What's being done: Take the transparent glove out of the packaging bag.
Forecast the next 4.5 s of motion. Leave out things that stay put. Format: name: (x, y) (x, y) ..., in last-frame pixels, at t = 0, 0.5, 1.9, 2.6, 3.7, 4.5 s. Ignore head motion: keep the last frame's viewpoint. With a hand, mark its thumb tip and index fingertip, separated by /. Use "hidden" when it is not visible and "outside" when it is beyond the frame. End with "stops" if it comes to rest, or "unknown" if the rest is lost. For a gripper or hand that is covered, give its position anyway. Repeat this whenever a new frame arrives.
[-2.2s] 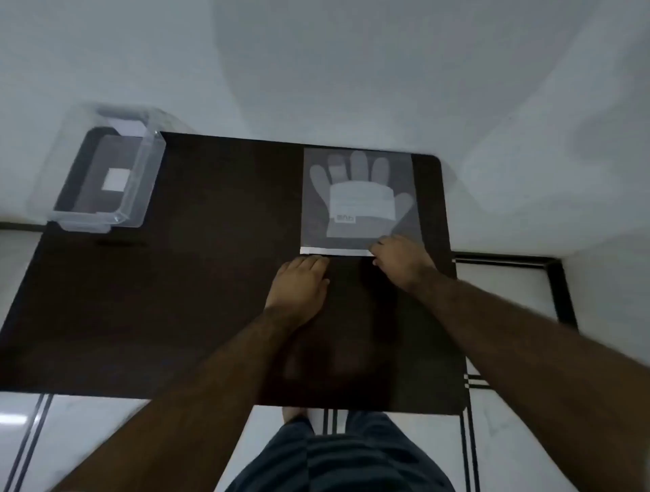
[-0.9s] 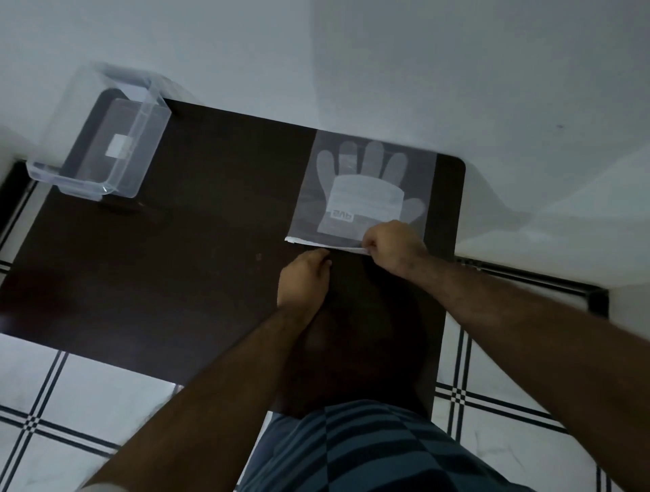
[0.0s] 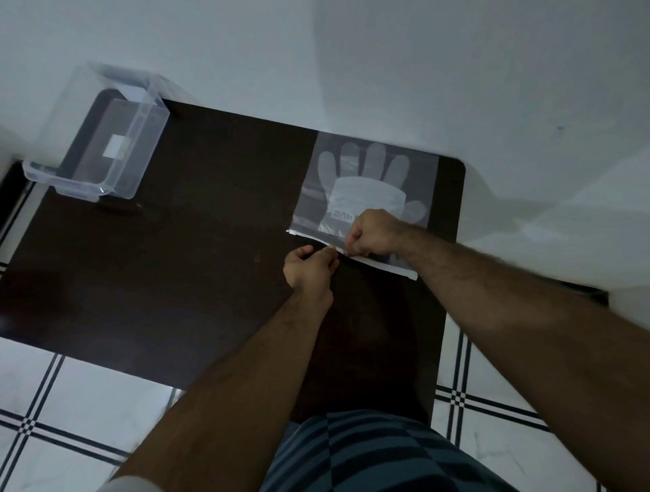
transparent plastic glove: (366, 196) (366, 196) (366, 196) (361, 189) (346, 275) (314, 339)
left hand: (335, 251)/(315, 249) (340, 250)/(313, 242) (342, 252)/(342, 254) (342, 246)/(340, 242) (324, 327)/(326, 317) (273, 400)/(274, 394)
right hand: (348, 253)/(350, 251) (347, 254)/(347, 254) (359, 210)/(359, 214) (355, 204)/(358, 211) (364, 213)/(368, 182) (302, 335)/(306, 319)

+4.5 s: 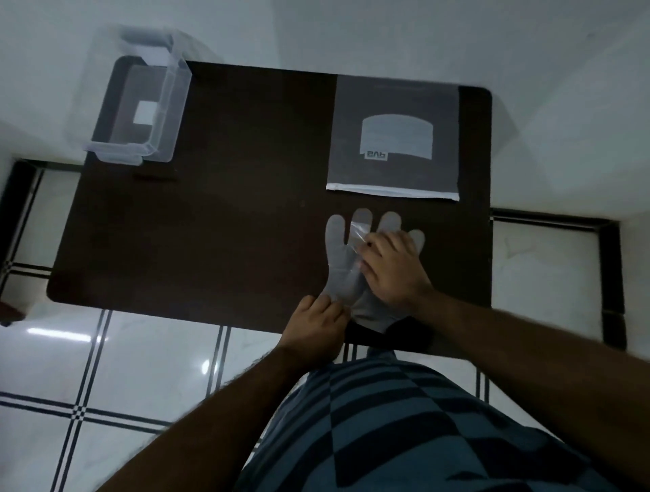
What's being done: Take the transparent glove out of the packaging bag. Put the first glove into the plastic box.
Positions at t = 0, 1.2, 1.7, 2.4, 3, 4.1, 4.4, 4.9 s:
transparent plastic glove: (368, 272) (356, 275) (363, 276) (366, 277) (363, 277) (405, 275) (423, 270) (455, 237)
transparent plastic glove: hidden hidden hidden hidden (359, 282) (353, 271) (371, 285) (370, 268)
left hand: (342, 326)/(341, 321) (316, 282)/(322, 289) (328, 293)/(334, 293) (334, 298)/(335, 295) (323, 300)/(322, 288) (358, 311)/(369, 301) (356, 314)/(368, 302) (373, 272)/(381, 254)
right hand: (361, 265)/(361, 252) (332, 291)/(330, 292) (330, 304)/(337, 297) (342, 301)/(346, 301) (391, 285)/(390, 286) (436, 274)/(434, 277) (464, 253)/(460, 259) (468, 197)/(466, 203)

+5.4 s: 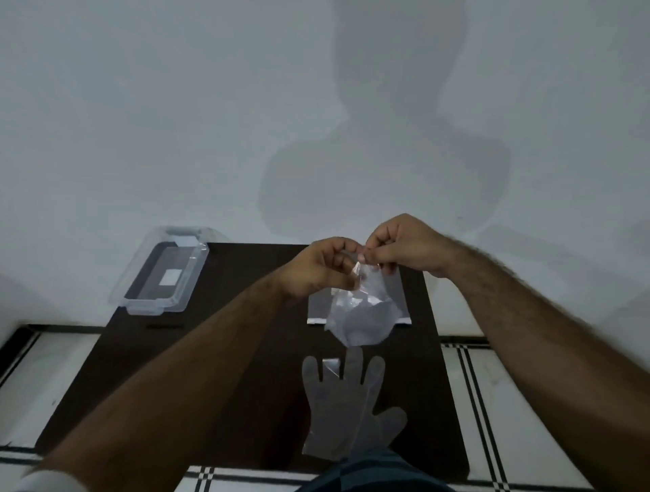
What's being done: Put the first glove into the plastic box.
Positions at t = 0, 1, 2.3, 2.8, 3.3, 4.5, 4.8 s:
transparent plastic glove: (362, 307) (202, 244) (147, 211) (158, 252) (168, 268) stops
left hand: (354, 288)/(366, 257) (166, 218)/(164, 221) (118, 240)/(117, 235) (133, 276)/(135, 274) (139, 281)/(145, 284) (140, 279)/(139, 285) (143, 287)/(138, 290)
right hand: (363, 260)/(367, 260) (215, 210)/(215, 212) (153, 232)/(153, 229) (158, 274)/(166, 280) (174, 293)/(176, 291) (157, 298)/(164, 284) (161, 292)/(171, 274)

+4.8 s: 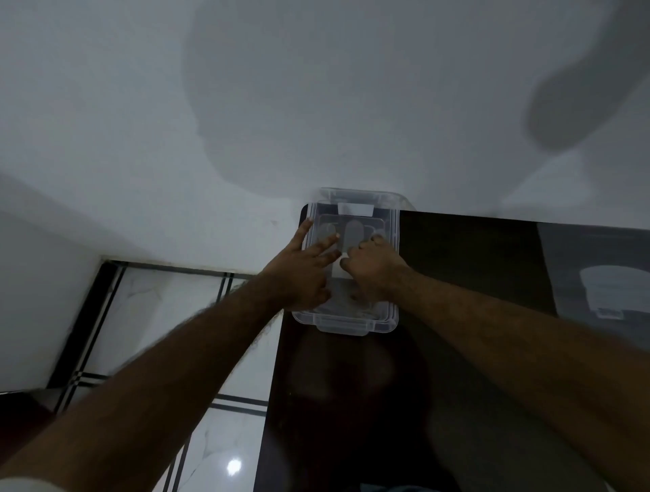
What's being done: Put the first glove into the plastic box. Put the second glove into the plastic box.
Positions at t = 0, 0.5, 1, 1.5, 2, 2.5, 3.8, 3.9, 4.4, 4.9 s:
transparent plastic glove: (637, 470) (637, 470) (637, 470) (637, 470) (637, 470) outside (416, 235) (399, 228) (354, 190) (348, 203)
left hand: (333, 293)/(314, 289) (340, 299)/(315, 296) (346, 312)/(320, 308) (499, 482)/(483, 462) outside outside (382, 219)/(379, 214) (359, 207)/(356, 205) (321, 145)/(319, 146) (315, 212)/(318, 211)
right hand: (349, 295)/(349, 264) (362, 281)/(361, 268) (373, 303)/(372, 298) (585, 490)/(556, 460) outside outside (452, 226)/(451, 205) (421, 215)/(423, 196) (382, 156)/(382, 134) (380, 217)/(377, 198)

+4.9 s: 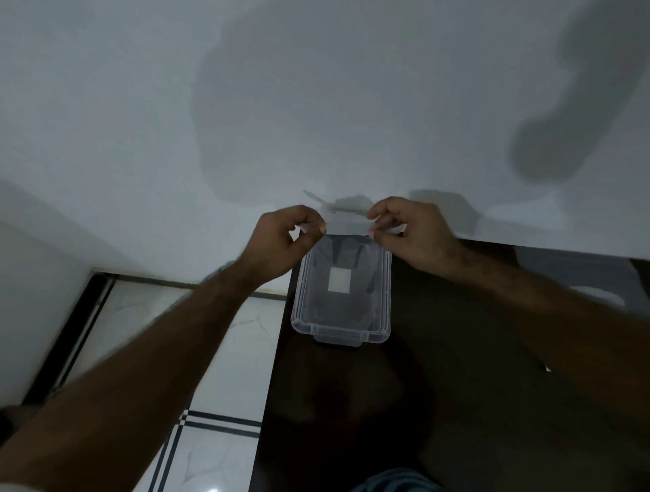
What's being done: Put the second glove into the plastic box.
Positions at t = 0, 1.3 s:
transparent plastic glove: (345, 221) (343, 278)
left hand: (318, 228)/(320, 227) (324, 298)/(325, 298)
right hand: (375, 235)/(373, 218) (366, 320)/(358, 308)

